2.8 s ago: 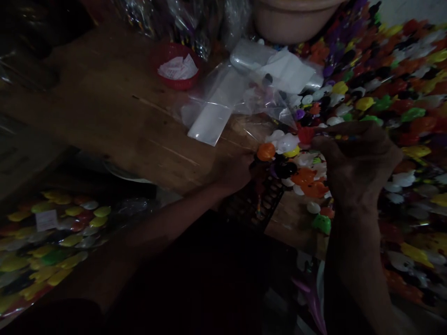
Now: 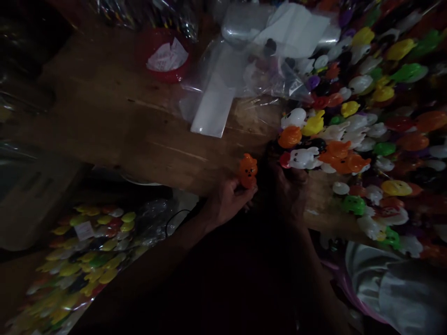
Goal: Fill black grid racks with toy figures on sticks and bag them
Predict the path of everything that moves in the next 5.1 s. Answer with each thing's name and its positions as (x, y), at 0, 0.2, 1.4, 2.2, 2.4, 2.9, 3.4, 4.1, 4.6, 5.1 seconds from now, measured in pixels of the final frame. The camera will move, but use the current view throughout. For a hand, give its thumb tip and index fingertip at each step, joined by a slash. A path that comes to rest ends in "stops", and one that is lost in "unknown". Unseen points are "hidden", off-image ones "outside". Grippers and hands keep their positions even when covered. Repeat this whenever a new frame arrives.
white toy figure with red collar: (295, 161) (294, 158) (285, 162) stops
orange toy figure with red collar: (248, 170) (247, 171) (299, 178) (307, 175) (308, 174) (315, 171) (315, 171) hidden hidden hidden
green toy figure on a stick: (354, 205) (354, 205) (354, 205) (354, 205) (354, 205) (354, 205) (368, 164) (323, 172) (311, 164) (317, 170)
left hand: (257, 188)/(254, 189) (258, 188)/(254, 189) (259, 176)/(258, 158) (286, 179)/(316, 134) (299, 167)/(329, 144) (298, 160)/(314, 155) (304, 159)/(317, 153) (308, 157)/(321, 150) (317, 172)/(322, 146) (308, 172)/(347, 151)

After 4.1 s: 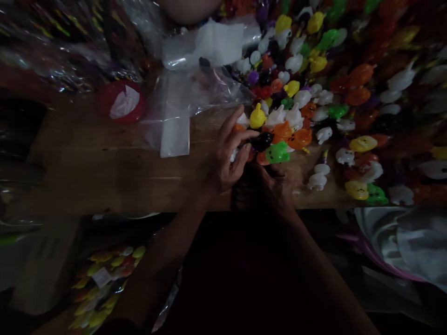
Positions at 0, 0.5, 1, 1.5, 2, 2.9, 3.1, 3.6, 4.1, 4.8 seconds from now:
green toy figure on a stick: (278, 153) (263, 149) (262, 153) stops
white toy figure on a stick: (319, 178) (319, 178) (319, 178) (319, 178) (319, 178) (278, 196) (286, 196) (314, 174) (290, 160) (276, 159)
left hand: (250, 145)/(261, 135) (251, 157)/(258, 132) (265, 157)/(283, 128) (268, 152)/(281, 126) (326, 198)/(346, 182) (265, 203)/(274, 196) (273, 200)/(283, 194) (273, 156)/(287, 137) (266, 159)/(270, 143) (280, 170)/(270, 152)
right hand: (257, 163)/(254, 161) (252, 164)/(251, 171) (311, 158)/(303, 152) (321, 154)/(316, 155) (392, 174)/(390, 171) (314, 170)/(311, 148) (293, 202)/(276, 191) (284, 181)/(282, 181) (270, 166)/(265, 169) (265, 171)/(261, 173)

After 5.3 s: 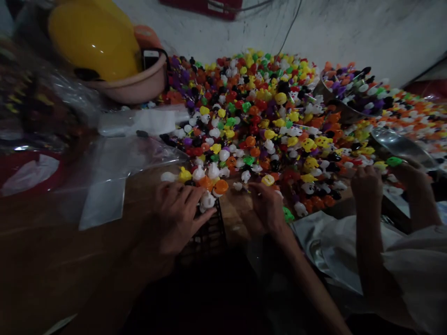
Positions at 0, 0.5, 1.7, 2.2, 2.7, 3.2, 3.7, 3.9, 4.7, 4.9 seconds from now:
white toy figure with purple stick: hidden (268, 146) (210, 189) (192, 192) (188, 195) (190, 192) (187, 192) (196, 198) (184, 202) (186, 203)
left hand: (212, 202)/(207, 193) (206, 201)/(212, 191) (205, 220)/(207, 212) (202, 222)/(207, 217) (202, 220)/(209, 215) (203, 216)/(207, 214) (198, 215)/(203, 211) (197, 217)/(204, 211) (197, 218)/(207, 212) (200, 224)/(206, 215)
right hand: (250, 189)/(243, 188) (258, 158)/(260, 161) (234, 168)/(237, 181) (211, 176)/(212, 176) (192, 186)/(201, 188) (193, 176)/(208, 184) (195, 181)/(208, 190) (202, 194)/(210, 196) (188, 203)/(184, 200) (185, 198)/(181, 191)

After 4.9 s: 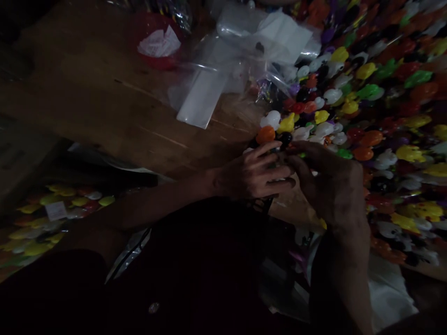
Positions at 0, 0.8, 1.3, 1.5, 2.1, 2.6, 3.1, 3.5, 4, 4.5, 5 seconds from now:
white toy figure with orange collar: hidden hidden hidden hidden hidden hidden (327, 178) (304, 174) (293, 163) (292, 156) hidden
left hand: (283, 190)/(292, 186) (271, 158)/(288, 146) (282, 188)/(303, 129) (294, 186)/(322, 137) (312, 179)/(345, 164) (296, 160)/(308, 154) (303, 164)/(313, 148) (278, 168)/(286, 156) (300, 120)/(308, 102) (286, 111)/(301, 112) (292, 158)/(305, 149)
right hand: (291, 157)/(287, 147) (296, 156)/(287, 149) (289, 150)/(286, 147) (368, 167)/(350, 161) (320, 180)/(312, 178) (326, 160)/(318, 156) (315, 184)/(311, 181) (297, 192)/(296, 184) (297, 170)/(296, 166) (293, 157)/(288, 155) (286, 161)/(279, 154)

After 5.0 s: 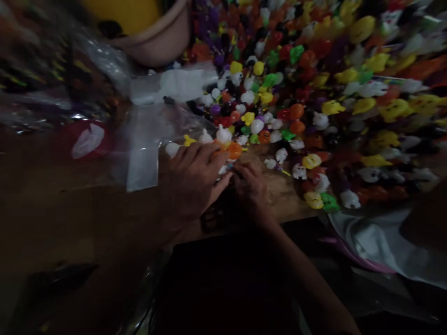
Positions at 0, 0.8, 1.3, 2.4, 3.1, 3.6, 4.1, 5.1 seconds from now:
yellow toy figure with orange collar: (312, 161) (312, 161) (311, 129) hidden (234, 162) stops
yellow toy figure with purple collar: hidden hidden hidden hidden hidden (384, 111) (300, 239) (245, 183)
toy figure with purple collar and striped stick: hidden hidden hidden hidden hidden hidden (322, 104) (170, 238)
orange toy figure with black collar: hidden hidden hidden hidden hidden hidden (309, 93) (189, 234)
left hand: (227, 172)/(234, 158) (228, 162)/(231, 164) (227, 155)/(225, 159) (244, 165)/(246, 152) (305, 139)/(314, 119) (293, 120)/(302, 96) (308, 106)/(320, 91) (168, 211)/(189, 220)
right hand: (234, 171)/(226, 169) (342, 162)/(331, 156) (298, 149)/(301, 152) unknown

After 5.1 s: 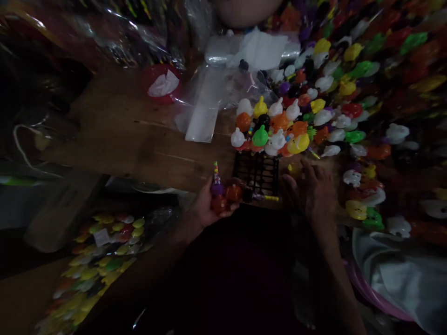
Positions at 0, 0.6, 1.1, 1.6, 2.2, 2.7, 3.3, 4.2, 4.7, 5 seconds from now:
yellow toy figure with purple collar: (293, 169) (296, 169) (256, 154) (245, 152) (241, 152) stops
toy figure with purple collar and striped stick: (218, 190) (209, 176) (205, 179) (200, 181) (197, 179) (216, 182) (220, 181) (219, 183) (220, 190) (233, 187)
orange toy figure with black collar: (234, 193) (221, 184) (215, 176) (211, 175) (212, 181) (256, 178) (294, 168) (272, 159) (260, 163) (258, 155)
left hand: (222, 167)/(238, 182) (220, 168)/(227, 174) (223, 180)/(223, 175) (218, 177)/(218, 174) (219, 179)/(218, 172) (240, 183)/(239, 166) (239, 182)/(237, 173) (237, 181)/(235, 173) (241, 184)/(239, 179) (248, 191)/(250, 185)
right hand: (286, 176)/(298, 161) (303, 189)/(300, 190) (238, 161)/(241, 165) (237, 161)/(242, 167) (242, 189)/(237, 176) (264, 189)/(261, 187) (270, 187)/(266, 187) (255, 166)/(255, 170) (255, 168)/(252, 171) (252, 166)/(251, 171)

